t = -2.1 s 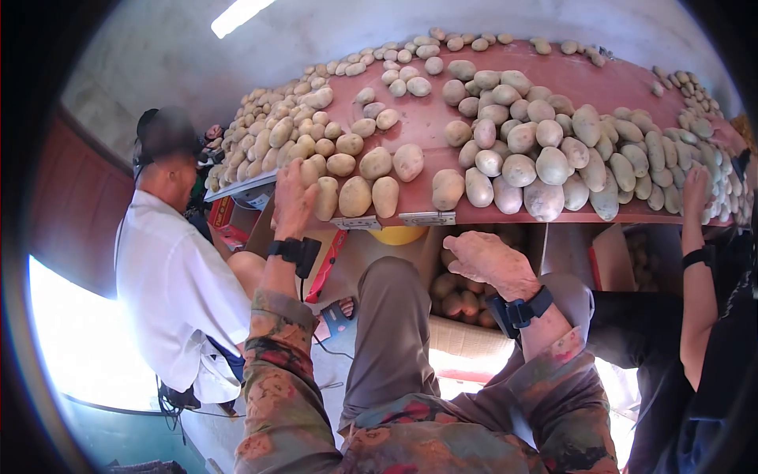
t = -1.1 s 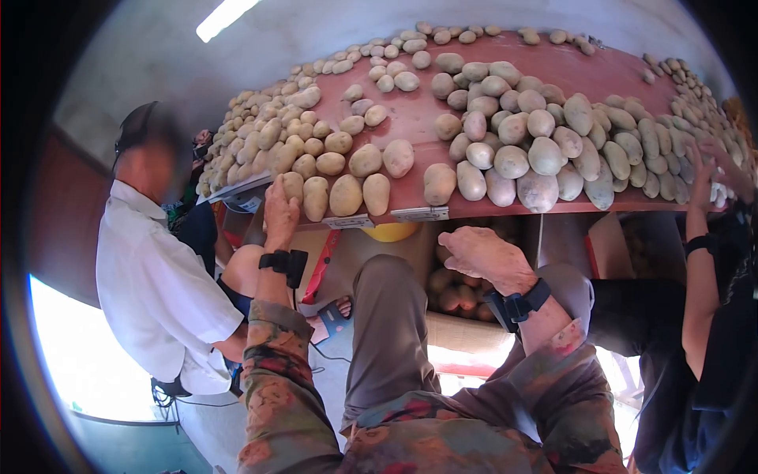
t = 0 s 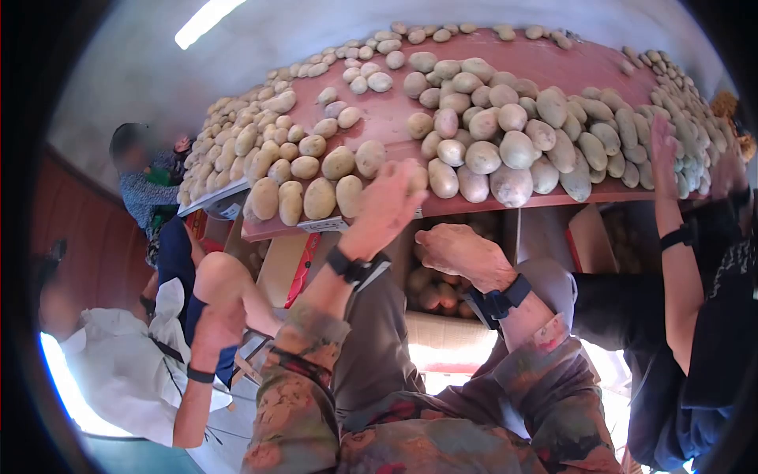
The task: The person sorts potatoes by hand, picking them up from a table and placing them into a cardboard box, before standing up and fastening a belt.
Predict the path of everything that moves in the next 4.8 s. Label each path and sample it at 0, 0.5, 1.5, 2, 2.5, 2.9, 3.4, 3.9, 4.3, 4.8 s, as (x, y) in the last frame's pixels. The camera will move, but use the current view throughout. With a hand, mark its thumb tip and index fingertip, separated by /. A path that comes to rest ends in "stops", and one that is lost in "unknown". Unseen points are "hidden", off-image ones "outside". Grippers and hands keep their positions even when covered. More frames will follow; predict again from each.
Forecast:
tan oval potato: (415, 179) (413, 176) (294, 190) stops
pale smooth potato: (451, 152) (451, 152) (451, 152) (451, 152) (451, 152) (451, 152) (422, 188) (409, 187) (380, 186) (378, 185)
left hand: (421, 195)/(412, 164) (421, 198)/(418, 162) (309, 199)/(298, 172) (306, 198)/(295, 170) (366, 211)/(362, 187) (412, 206)/(407, 179) (428, 205)/(422, 169) (417, 206)/(410, 173) (382, 200)/(378, 174) (382, 196)/(369, 173)
right hand: (428, 262)/(427, 247) (434, 254)/(432, 246) (428, 238)/(429, 222) (434, 234)/(433, 217) (435, 235)/(436, 219) (431, 262)/(439, 254) stops

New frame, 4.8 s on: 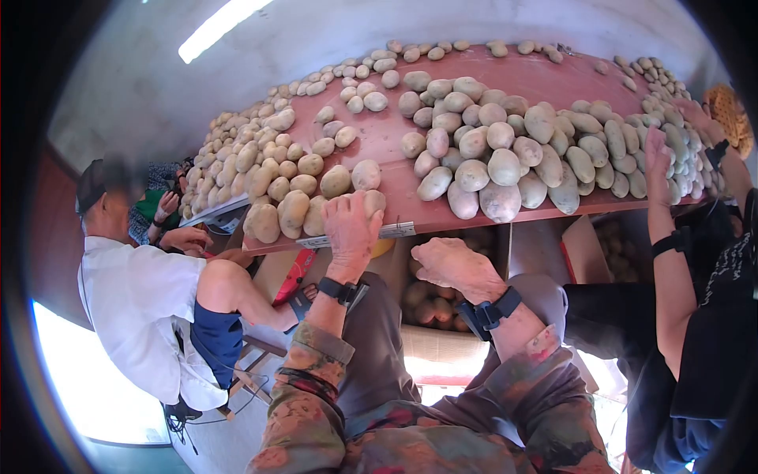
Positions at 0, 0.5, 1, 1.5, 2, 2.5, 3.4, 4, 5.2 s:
pale round potato: (503, 166) (503, 166) (503, 166) (503, 166) (503, 166) (457, 171) (363, 188) (304, 184) (311, 178)
left hand: (376, 214)/(364, 192) (377, 222)/(378, 193) (398, 213)/(394, 184) (470, 200)/(472, 168) (489, 197)/(494, 153) (498, 184)/(517, 156) (372, 202)/(354, 171) (317, 188)/(308, 170) (481, 188)/(472, 161)
right hand: (425, 274)/(432, 265) (426, 274)/(431, 268) (425, 275)/(428, 269) (428, 272)/(423, 259) (445, 270)/(446, 253) (447, 267)/(452, 253) (471, 218)/(479, 208) stops

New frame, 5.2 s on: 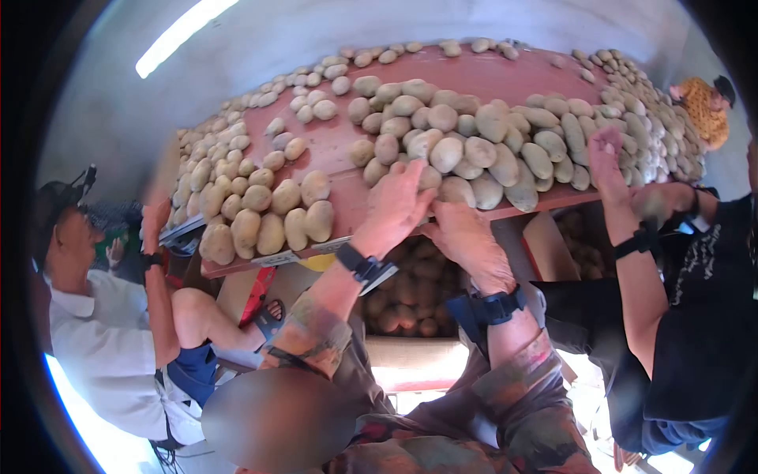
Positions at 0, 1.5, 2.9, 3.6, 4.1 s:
round tan potato: (425, 179) (246, 205) (228, 208) stops
left hand: (431, 194)/(422, 167) (249, 219)/(247, 199) (232, 217)/(229, 199) (403, 202)/(398, 174) (423, 172)/(426, 140)

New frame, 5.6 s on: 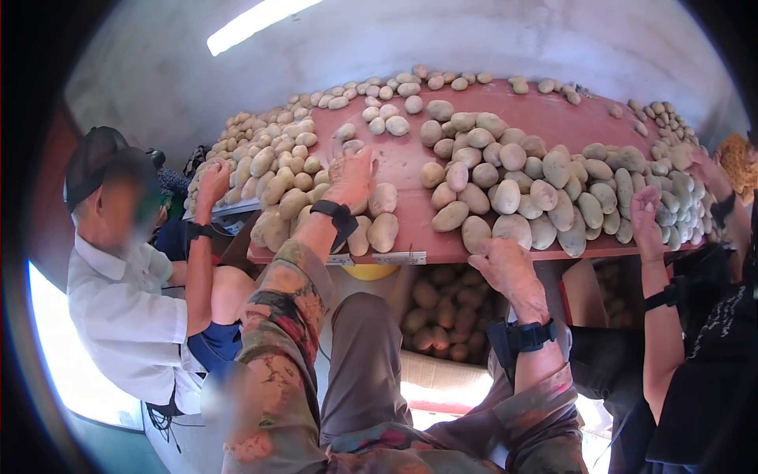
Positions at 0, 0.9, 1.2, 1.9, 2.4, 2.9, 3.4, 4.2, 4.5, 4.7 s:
pinkish oval potato: (353, 164) (376, 160) hidden hidden hidden hidden hidden hidden hidden hidden
whitish round potato: (507, 197) (507, 197) (507, 197) (505, 187) (468, 193) (426, 205) (361, 180) (303, 169) (301, 172) (299, 178)
left hand: (372, 167)/(367, 156) (389, 183)/(387, 171) (471, 197)/(468, 174) (512, 203)/(510, 176) (469, 208)/(472, 173) (417, 206)/(424, 184) (365, 181)/(365, 162) (311, 174)/(313, 154) (311, 179)/(312, 161) (311, 185)/(311, 173)
right hand: (471, 261)/(485, 258) (467, 261)/(480, 262) (467, 262)/(478, 261) (473, 266)/(478, 255) (469, 267)/(479, 260) (467, 270)/(478, 263) stops

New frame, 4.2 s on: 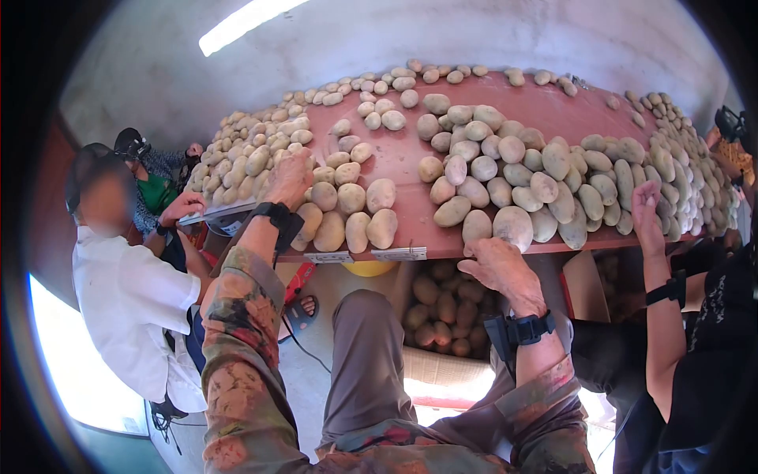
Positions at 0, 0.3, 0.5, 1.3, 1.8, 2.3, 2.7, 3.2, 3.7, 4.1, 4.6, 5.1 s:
pinkish oblong potato: (477, 228) (477, 228) (477, 228) (477, 228) (478, 229) (475, 224) (470, 229) (386, 212) (271, 180) (287, 167) (285, 174) hidden
left hand: (307, 171)/(308, 151) (307, 176)/(307, 158) (307, 183)/(307, 170) (482, 218)/(486, 197) (484, 244)/(491, 216) (483, 247)/(487, 222) (471, 228)/(472, 211) (378, 210)/(384, 190) (270, 176)/(267, 161) (282, 164)/(276, 149) (281, 186)/(286, 173) (285, 184)/(292, 178)
right hand: (463, 268)/(473, 257) (464, 266)/(474, 262) (465, 268)/(474, 262) (469, 274)/(481, 271) (486, 279)/(491, 270) (492, 271)/(497, 264) (490, 267)/(501, 263) (485, 267)/(493, 260) (479, 269)/(485, 260) (474, 269)/(481, 260) (468, 271)/(474, 261) (467, 273)/(474, 263)

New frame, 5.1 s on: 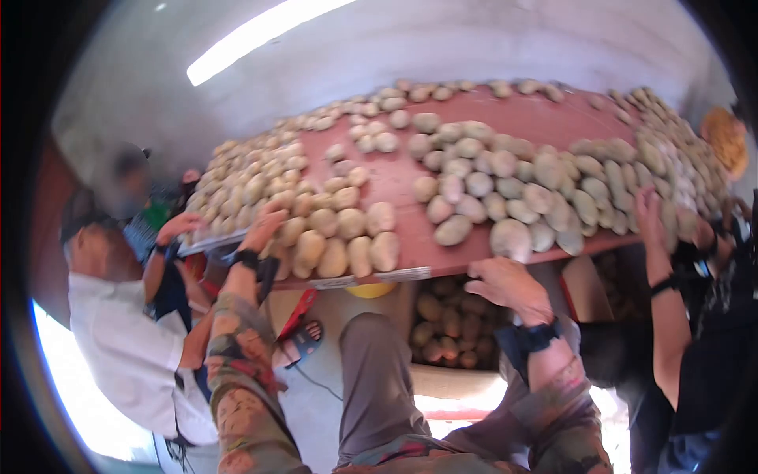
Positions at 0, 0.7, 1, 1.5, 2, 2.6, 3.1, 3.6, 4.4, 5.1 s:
large pale pink potato: (510, 241) (510, 241) (512, 240) (486, 250) (429, 279) (253, 235) (268, 224) stops
left hand: (285, 212)/(291, 205) (485, 260)/(485, 229) (521, 255)/(500, 221) (498, 255)/(472, 230) (439, 291)/(418, 251) (256, 236)/(238, 225) (269, 224)/(258, 211) (253, 226)/(243, 214) (436, 220)/(447, 217) (408, 239)/(416, 235)
right hand: (470, 288)/(477, 278) (503, 284)/(505, 281) (517, 280)/(523, 277) (513, 267)/(519, 262) (504, 260)/(511, 243) (494, 264)/(501, 248) (489, 267)/(498, 255) (489, 267)/(499, 258) (479, 278)/(485, 265) (440, 288)/(447, 277)

